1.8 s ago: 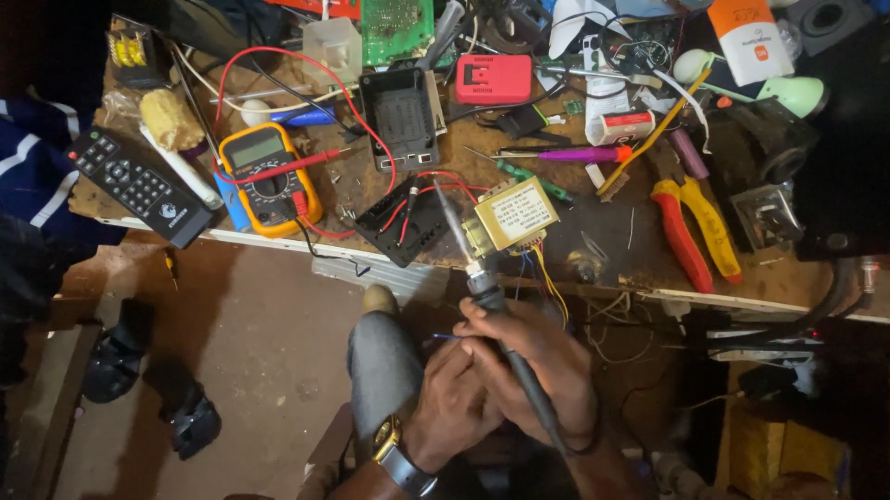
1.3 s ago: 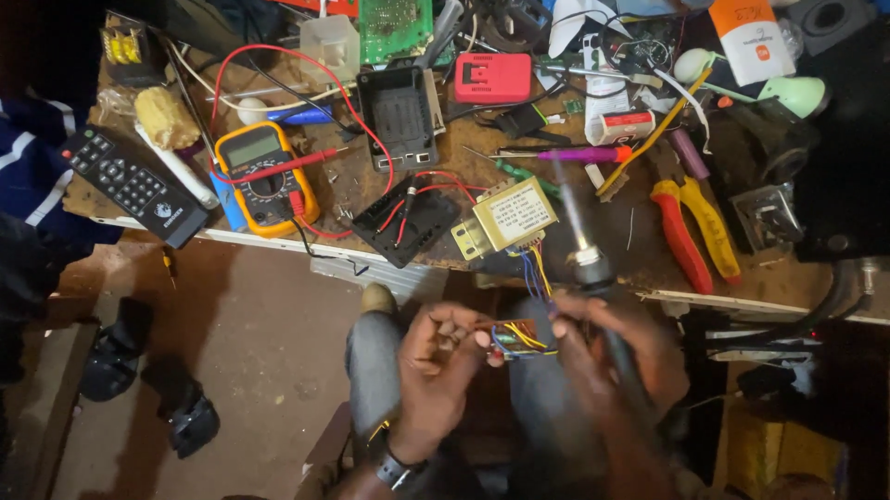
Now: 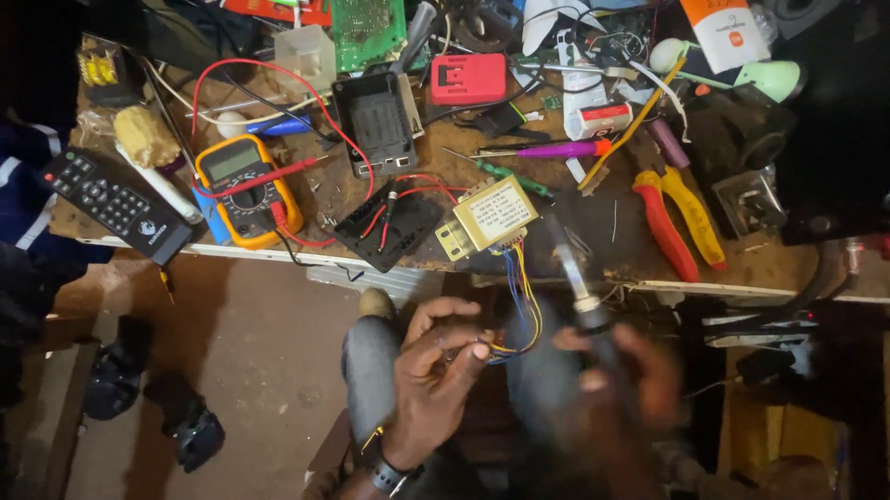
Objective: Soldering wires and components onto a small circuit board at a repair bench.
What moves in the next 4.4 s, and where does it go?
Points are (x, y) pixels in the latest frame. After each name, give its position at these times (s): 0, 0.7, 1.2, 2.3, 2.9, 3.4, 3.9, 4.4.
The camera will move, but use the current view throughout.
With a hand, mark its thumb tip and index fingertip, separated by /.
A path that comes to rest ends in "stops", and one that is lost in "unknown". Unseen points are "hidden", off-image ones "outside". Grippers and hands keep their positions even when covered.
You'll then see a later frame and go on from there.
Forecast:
soldering iron with black handle: (595, 322) (711, 318) (705, 313) (684, 311) stops
left hand: (483, 345)/(489, 340) (574, 306)/(575, 300) (594, 255)/(590, 270) (566, 255)/(576, 254) (565, 257)/(577, 259) (569, 258)/(579, 263) stops
right hand: (612, 342)/(582, 338) (722, 330)/(725, 309) (707, 317)/(708, 303) (679, 312)/(678, 299) (670, 319)/(672, 308) stops

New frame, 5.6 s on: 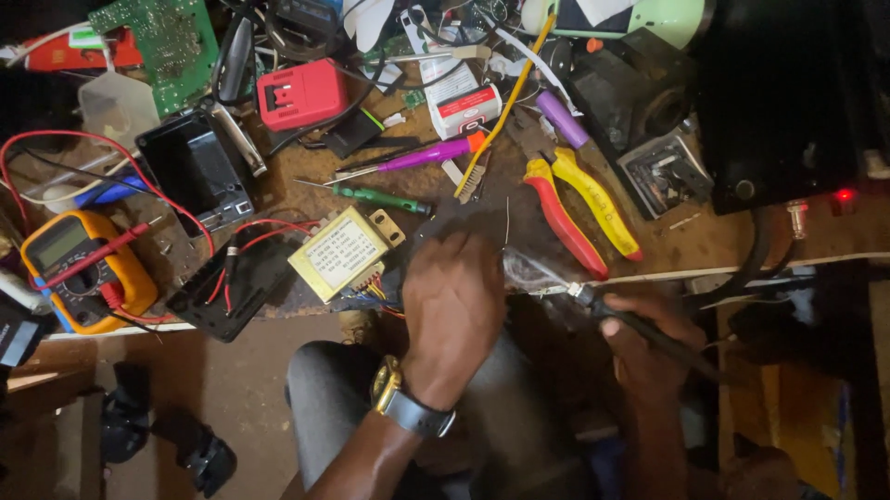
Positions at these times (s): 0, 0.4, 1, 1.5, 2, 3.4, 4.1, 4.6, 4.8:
soldering iron with black handle: (615, 314) (606, 325) (609, 320) (537, 333) (440, 329) (449, 304) (493, 304) (419, 329) (424, 323)
left hand: (480, 259)/(482, 274) (477, 270)/(476, 282) (477, 270)/(476, 272) (442, 324)/(448, 322) (338, 343)/(363, 317) (352, 364)/(340, 347) (363, 370)/(334, 357) (355, 374)/(331, 358) (355, 379)/(330, 362)
right hand: (607, 318)/(609, 302) (601, 334)/(604, 316) (609, 332)/(616, 309) (488, 355)/(498, 342) (393, 353)/(408, 349) (414, 346)/(437, 324) (431, 353)/(476, 320) (385, 362)/(395, 351) (395, 360)/(405, 347)

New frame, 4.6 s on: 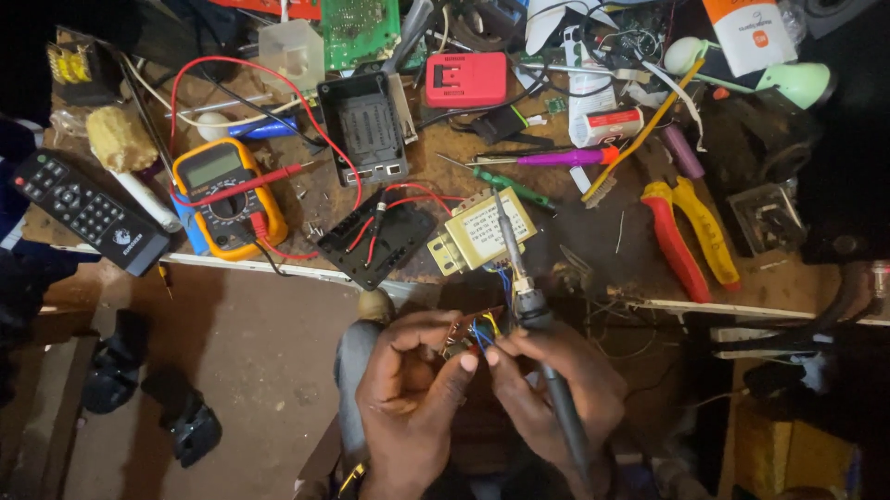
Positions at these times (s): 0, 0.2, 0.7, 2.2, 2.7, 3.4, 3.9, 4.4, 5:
soldering iron with black handle: (538, 324) (539, 319) (541, 316) (544, 314) (535, 320) (529, 319) (526, 321) (527, 324) (518, 340)
left hand: (468, 356)/(447, 336) (470, 360)/(450, 340) (475, 365)/(455, 344) (481, 370)/(460, 352) (486, 371)/(460, 357) (486, 374)/(464, 359) (484, 374)/(462, 358) (482, 375)/(462, 360) (462, 373)/(441, 355)
right hand: (495, 350)/(513, 340) (501, 350)/(518, 339) (501, 351)/(522, 335) (502, 349)/(522, 334) (501, 354)/(513, 341) (504, 353)/(511, 341) (504, 360)/(505, 344) (506, 358)/(510, 345) (481, 369)/(493, 362)

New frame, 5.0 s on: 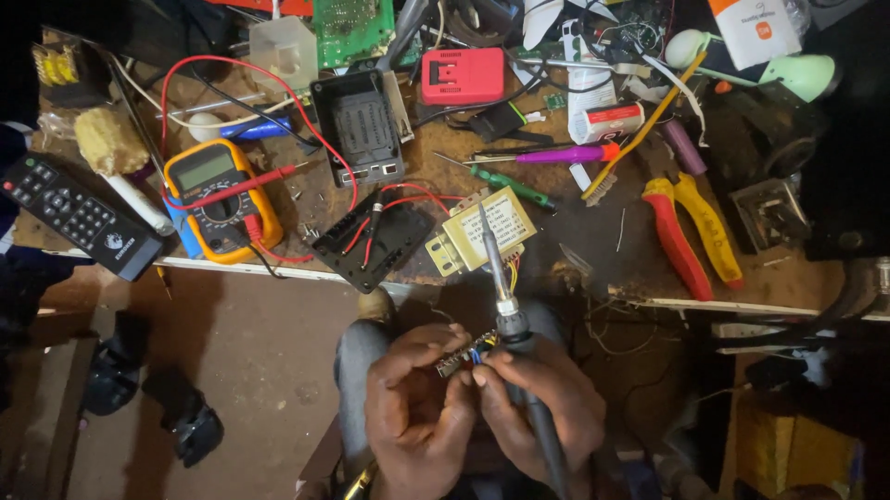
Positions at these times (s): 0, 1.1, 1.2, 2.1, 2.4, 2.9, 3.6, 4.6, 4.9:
soldering iron with black handle: (517, 342) (548, 335) (542, 339) (517, 331) (516, 329) (521, 334) (510, 340) (504, 340) (520, 339)
left hand: (460, 376)/(439, 358) (458, 360)/(464, 325) (459, 357)/(450, 322) (462, 363)/(452, 348) (461, 364)/(453, 350) (461, 363)/(459, 351) (462, 365)/(443, 346) (453, 360)/(461, 354) (444, 350)/(457, 329)
right hand: (480, 371)/(492, 365) (502, 379)/(535, 361) (497, 376)/(523, 366) (487, 366)/(495, 346) (485, 368)/(501, 346) (487, 371)/(503, 351) (476, 371)/(489, 362) (471, 375)/(487, 364) (487, 381)/(504, 351)

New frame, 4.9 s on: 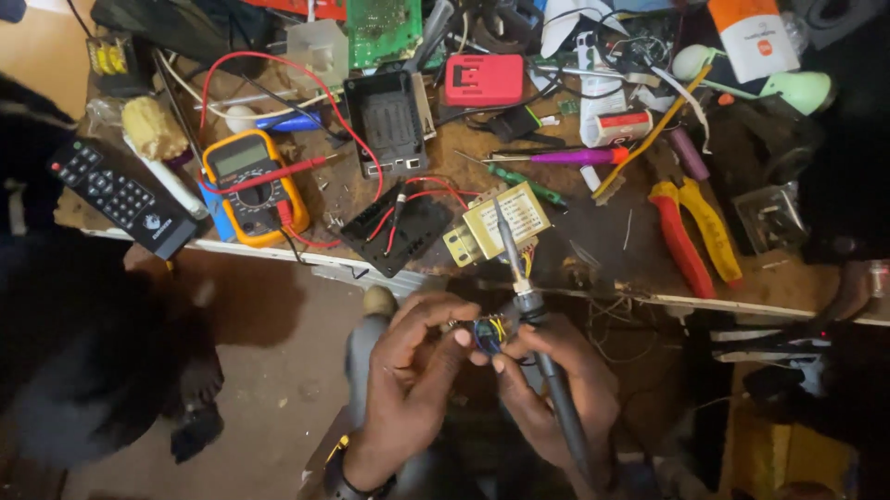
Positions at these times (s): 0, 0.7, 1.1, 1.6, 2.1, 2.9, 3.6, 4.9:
soldering iron with black handle: (535, 322) (533, 325) (502, 342) (541, 289) (571, 289) (541, 299) stops
small green circuit board with wires: (483, 333) (495, 327) (471, 329) (491, 321) (500, 314) (482, 315) (476, 317) (479, 327)
left hand: (465, 331)/(476, 312) (460, 333)/(479, 335) (462, 332)/(473, 338) (482, 337)/(490, 354) (468, 341)/(470, 343) (474, 327)/(474, 338) stops
right hand: (503, 362)/(521, 333) (495, 350)/(517, 336) (468, 354)/(483, 351) (519, 325)/(532, 297) (537, 317)/(565, 298) (517, 324)/(529, 309) (521, 329)/(520, 321) (516, 329)/(526, 311)

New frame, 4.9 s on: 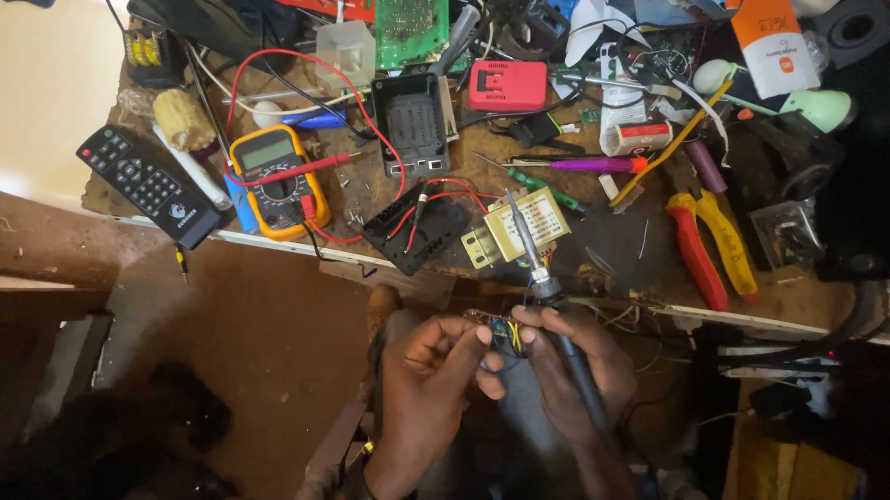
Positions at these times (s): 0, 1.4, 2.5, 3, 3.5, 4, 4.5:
soldering iron with black handle: (553, 308) (556, 326) (554, 336) (566, 337) (636, 390) (620, 398) (613, 406)
left hand: (485, 328)/(487, 344) (496, 340)/(475, 310) (500, 343)/(491, 324) (484, 341)/(482, 328) (481, 340)/(486, 333) stops
right hand: (531, 334)/(541, 316) (538, 350)/(540, 347) (543, 358)/(545, 342) (585, 329)/(541, 324) (661, 420)/(649, 376) (646, 428)/(634, 386) (639, 439)/(624, 395)

